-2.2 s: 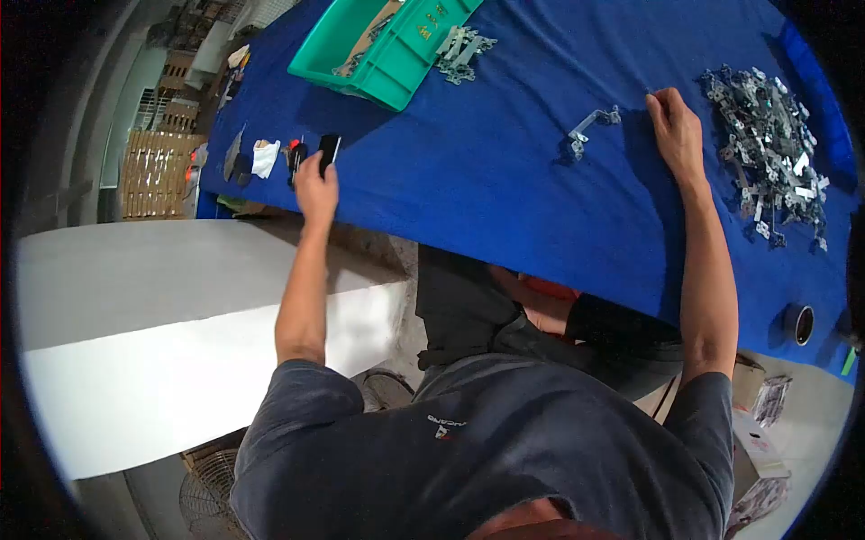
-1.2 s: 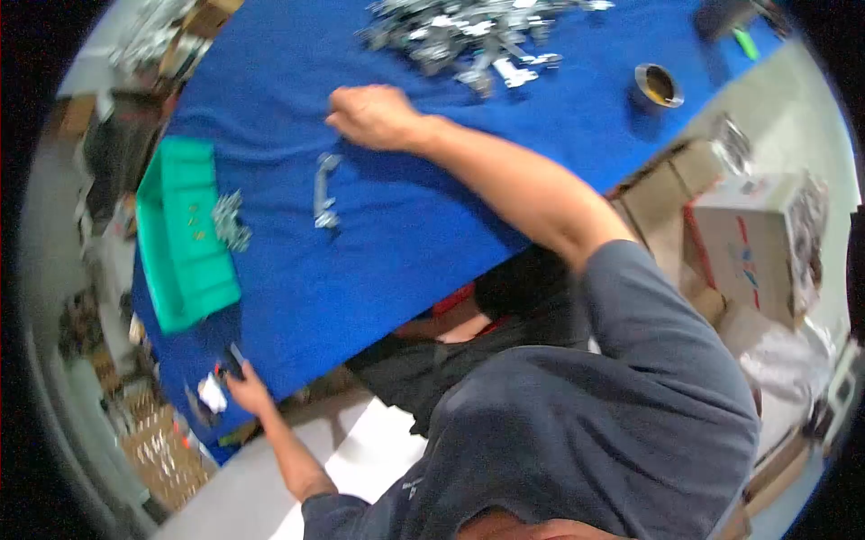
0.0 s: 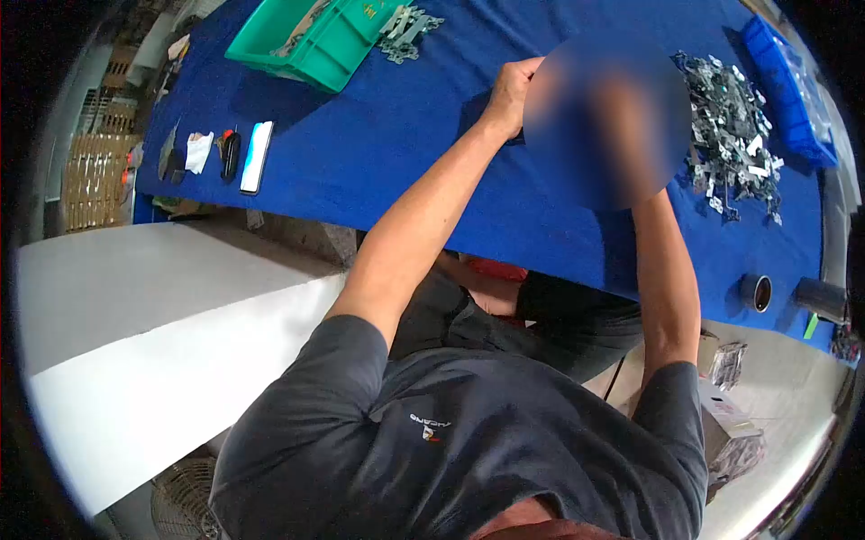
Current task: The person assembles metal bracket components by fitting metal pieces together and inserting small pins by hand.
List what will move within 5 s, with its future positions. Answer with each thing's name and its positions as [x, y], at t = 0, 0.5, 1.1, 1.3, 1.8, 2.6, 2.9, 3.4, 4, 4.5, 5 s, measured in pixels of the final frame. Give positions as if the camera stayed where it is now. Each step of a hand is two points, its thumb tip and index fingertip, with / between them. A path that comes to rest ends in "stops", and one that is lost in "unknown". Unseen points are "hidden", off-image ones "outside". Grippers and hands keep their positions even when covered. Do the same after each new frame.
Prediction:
long metal bracket: hidden hidden [549, 106] [561, 87] [563, 89] stops
thin metal pin tool: hidden hidden hidden [590, 73] [593, 75] [600, 80] [596, 81] [598, 82] [605, 87] [598, 86] [608, 86]
left hand: [562, 74]/[561, 59] [575, 62]/[574, 54] [578, 67]/[580, 57] [573, 65]/[576, 56] [577, 71]/[578, 63] stops
right hand: [595, 78]/[593, 78] [595, 73]/[597, 74] [597, 81]/[598, 81] [602, 82]/[605, 79] [599, 83]/[602, 81] [598, 82]/[607, 81] [595, 83]/[603, 89] [596, 82]/[606, 97] [601, 82]/[606, 96] [597, 87]/[607, 95] [604, 85]/[611, 87]

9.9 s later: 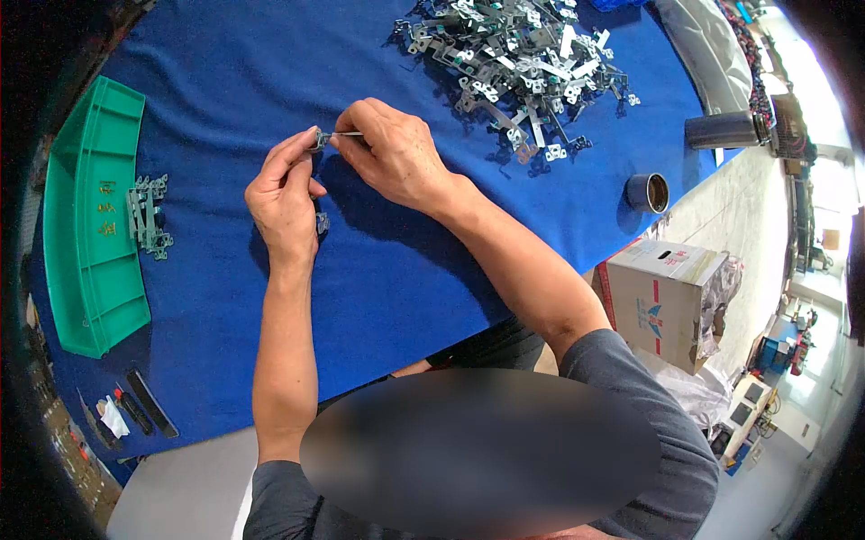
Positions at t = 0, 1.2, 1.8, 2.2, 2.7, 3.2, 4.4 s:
thin metal pin tool: [346, 134] [329, 132] [326, 133] [327, 132] [330, 131] [342, 133] [341, 137]

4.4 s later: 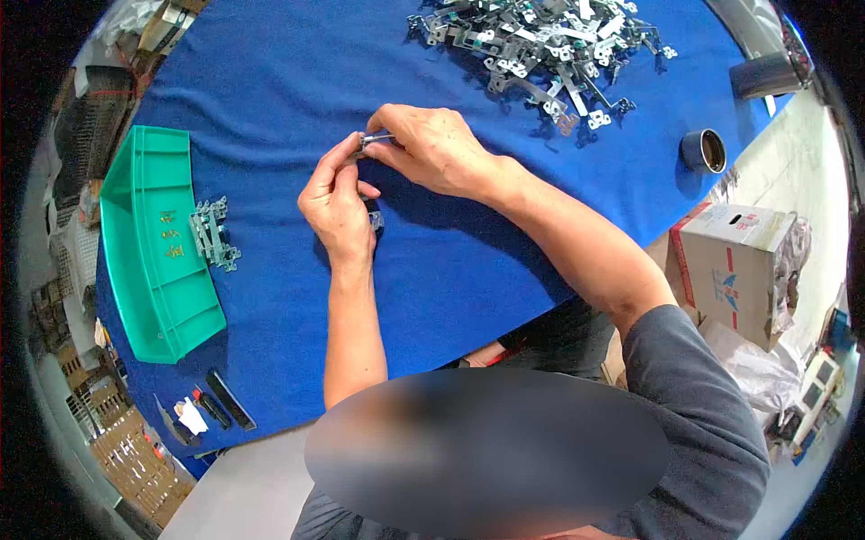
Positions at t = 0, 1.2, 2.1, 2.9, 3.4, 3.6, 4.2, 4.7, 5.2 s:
long metal bracket: [364, 182] hidden [365, 182] [364, 182] [363, 181] [362, 178] [344, 145] [354, 182] [356, 183]
thin metal pin tool: [378, 138] [379, 134] [368, 140] [374, 137] [382, 135] [382, 129] [376, 112] [378, 125] [377, 132]
right hand: [372, 145]/[388, 139] [375, 142]/[383, 131] [373, 143]/[389, 137] [372, 145]/[383, 134] [377, 142]/[384, 131] [376, 139]/[377, 128] [377, 118]/[387, 111] [378, 131]/[381, 125] [378, 136]/[380, 128]

